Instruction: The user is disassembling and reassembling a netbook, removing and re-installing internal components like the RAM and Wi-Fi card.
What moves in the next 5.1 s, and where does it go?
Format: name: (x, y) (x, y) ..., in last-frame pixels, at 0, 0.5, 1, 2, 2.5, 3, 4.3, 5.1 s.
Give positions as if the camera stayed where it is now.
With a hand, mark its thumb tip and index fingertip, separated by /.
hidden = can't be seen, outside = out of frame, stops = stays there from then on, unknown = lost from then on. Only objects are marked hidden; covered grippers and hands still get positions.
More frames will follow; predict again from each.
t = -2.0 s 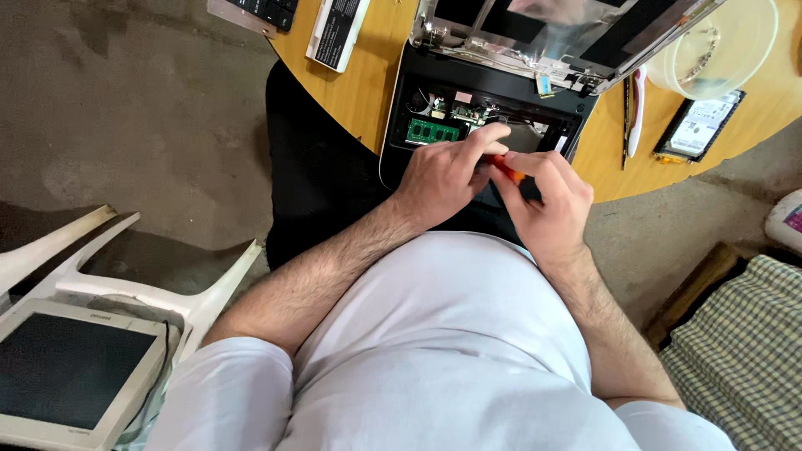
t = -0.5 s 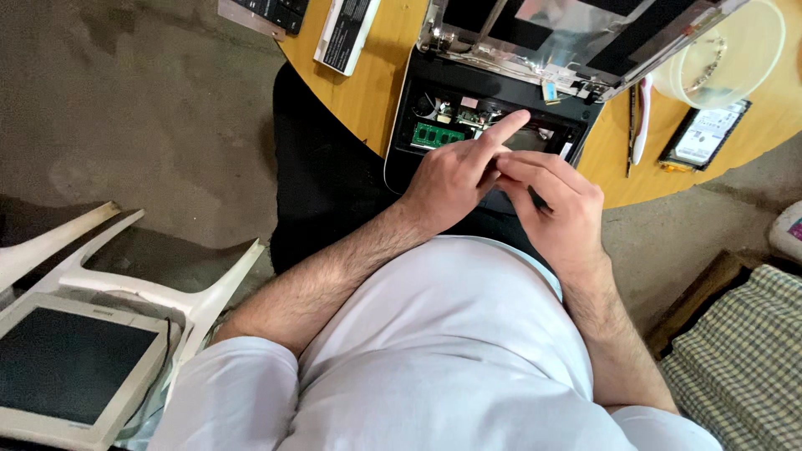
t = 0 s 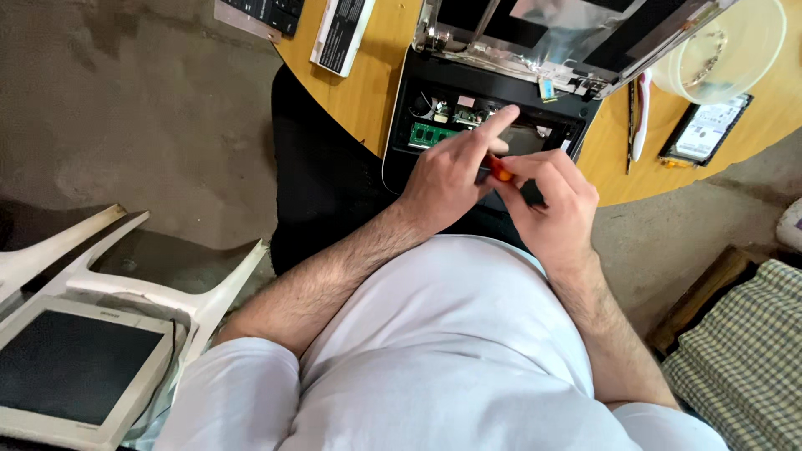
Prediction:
orange and red screwdriver: (499, 169) (502, 169) (496, 163) (503, 171) (576, 226) (554, 204) (510, 168) (516, 172)
left hand: (505, 169)/(510, 113) (515, 180)/(510, 116) (505, 166)/(509, 112) (492, 179)/(493, 120) (475, 193)/(489, 145) (450, 178)/(452, 147) (460, 177)/(414, 100) (460, 184)/(413, 98)
right hand: (497, 173)/(504, 169) (494, 171)/(505, 168) (500, 171)/(498, 163) (498, 179)/(496, 175) (607, 194)/(588, 180) (528, 201)/(535, 181) (487, 171)/(491, 137) (490, 173)/(487, 153)

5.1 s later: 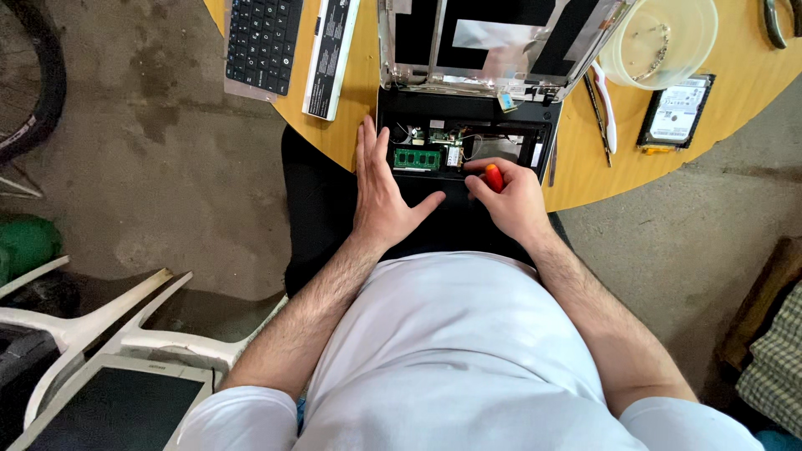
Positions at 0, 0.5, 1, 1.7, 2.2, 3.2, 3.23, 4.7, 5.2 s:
orange and red screwdriver: (494, 178) (488, 179) (486, 179) (457, 195) (443, 206) (561, 180) (560, 180) (569, 160) (575, 163)
left hand: (443, 196)/(386, 126) (443, 197)/(388, 128) (444, 197)/(389, 128) (416, 198)/(382, 151) (419, 219)/(398, 159) (425, 212)/(389, 154) (427, 213)/(392, 155) (434, 198)/(380, 131) (412, 189)/(374, 137)
right hand: (470, 183)/(465, 166) (466, 182)/(461, 163) (464, 184)/(461, 159) (440, 205)/(438, 162) (425, 216)/(435, 156) (545, 181)/(552, 188) (539, 183)/(548, 190) (523, 194)/(571, 171) (525, 190)/(576, 174)

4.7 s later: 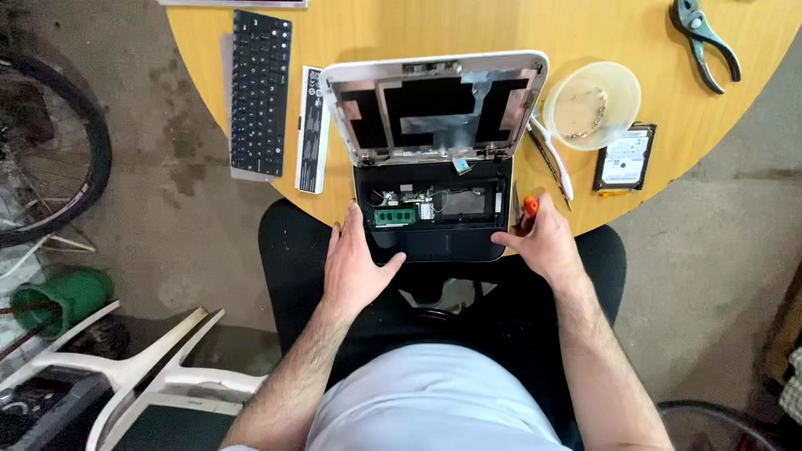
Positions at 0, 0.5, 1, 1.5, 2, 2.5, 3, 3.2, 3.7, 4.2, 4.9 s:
orange and red screwdriver: (529, 210) (533, 214) (522, 242) (528, 240) (538, 234) (585, 158) (564, 278) (558, 271) (632, 272) (594, 218) (588, 218)
translucent plastic tub of screws: (593, 105) (593, 105) (593, 105) (593, 105) (593, 105) (590, 101) (551, 221) (556, 218) stops
left hand: (404, 259)/(354, 204) (388, 249)/(351, 208) (393, 267)/(353, 228) (397, 255)/(374, 225) (394, 251)/(383, 235) (392, 240)/(387, 243) (401, 239)/(398, 243) (404, 242)/(403, 247) (413, 245)/(411, 249) (407, 242)/(407, 246) (405, 241)/(406, 244)
right hand: (491, 243)/(532, 220) (492, 239)/(535, 223) (490, 255)/(521, 255) (494, 254)/(523, 253) (508, 230)/(525, 233) (569, 144)/(574, 142) (545, 255)/(551, 255) (546, 257)/(550, 255) (622, 262)/(610, 255) (591, 218)/(604, 216) (580, 217)/(590, 217)

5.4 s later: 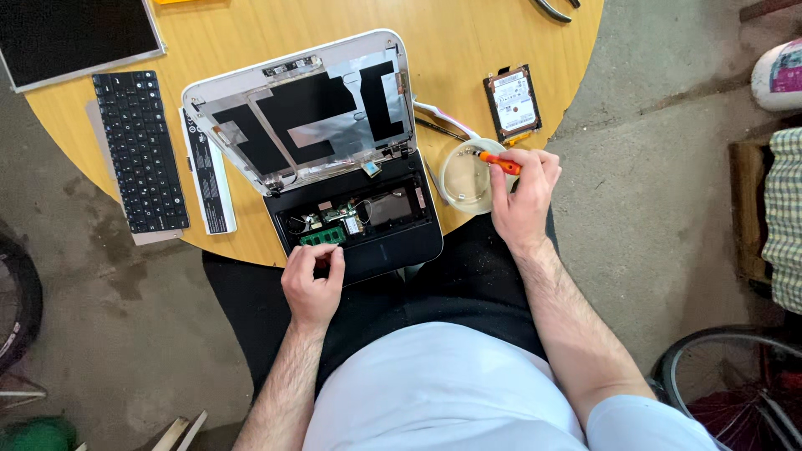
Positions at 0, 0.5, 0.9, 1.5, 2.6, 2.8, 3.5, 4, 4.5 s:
orange and red screwdriver: (497, 162) (509, 161) (523, 157) (519, 165) (508, 160) (506, 160) (519, 155) (525, 162) (523, 195)
left hand: (335, 247)/(336, 249) (336, 247)/(338, 249) (337, 248)/(338, 251) (343, 251)/(343, 256) (461, 172)/(460, 159) (463, 163)/(462, 159) (469, 150)/(471, 148) (462, 159)/(464, 153) (453, 186)/(456, 180)
right hand: (494, 163)/(501, 159) (508, 160)/(517, 157) (538, 156)/(539, 152) (531, 158)/(534, 155) (515, 157)/(519, 153) (514, 157)/(518, 152) (533, 151)/(537, 148) (542, 157)/(542, 154) (522, 197)/(541, 194)

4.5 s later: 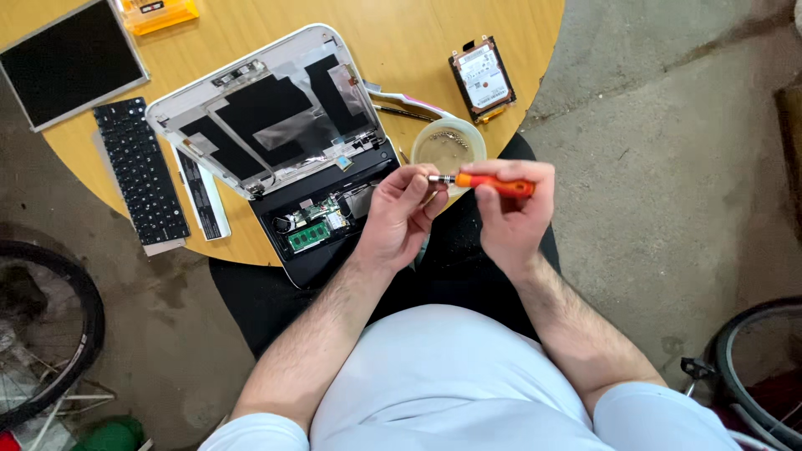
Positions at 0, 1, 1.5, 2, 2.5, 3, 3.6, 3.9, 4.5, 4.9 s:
orange and red screwdriver: (480, 183) (408, 260) (406, 264) (407, 264) (406, 264) (405, 262) (406, 259) (411, 255) (424, 187) (408, 170)
left hand: (424, 178)/(427, 172) (370, 243)/(375, 238) (372, 247)/(377, 242) (375, 245)/(380, 240) (375, 247)/(380, 238) (374, 246)/(378, 238) (373, 245)/(378, 239) (362, 243)/(375, 230) (404, 236)/(399, 231) (405, 221)/(395, 215)
right hand: (477, 185)/(500, 179) (405, 263)/(427, 255) (403, 269)/(424, 261) (401, 267)/(420, 263) (402, 268)/(421, 263) (400, 265)/(419, 259) (400, 263)/(420, 256) (405, 257)/(428, 252) (417, 183)/(431, 180) (404, 169)/(409, 167)

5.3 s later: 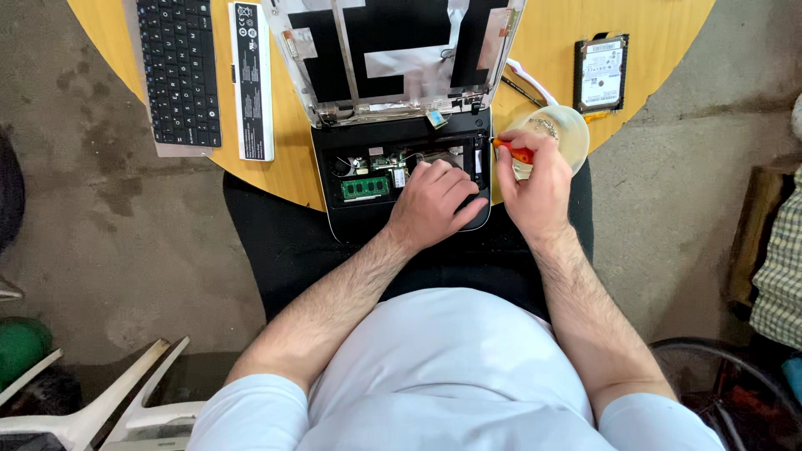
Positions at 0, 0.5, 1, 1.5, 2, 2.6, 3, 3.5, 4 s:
orange and red screwdriver: (511, 150) (508, 145) (507, 144) (504, 142) (497, 127) hidden hidden hidden hidden
left hand: (485, 198)/(474, 191) (484, 197)/(471, 192) (484, 195)/(471, 193) (484, 195)/(470, 193) (494, 146)/(489, 89) (480, 129)/(502, 76) (493, 135)/(505, 84) (494, 151)/(517, 80) (492, 130)/(521, 83)
right hand: (503, 147)/(515, 149) (500, 141)/(510, 142) (497, 139)/(507, 140) (498, 137)/(504, 139) (496, 118)/(512, 122) (485, 112)/(505, 106) (483, 117)/(521, 120) (486, 127)/(527, 128) (486, 120)/(524, 117)

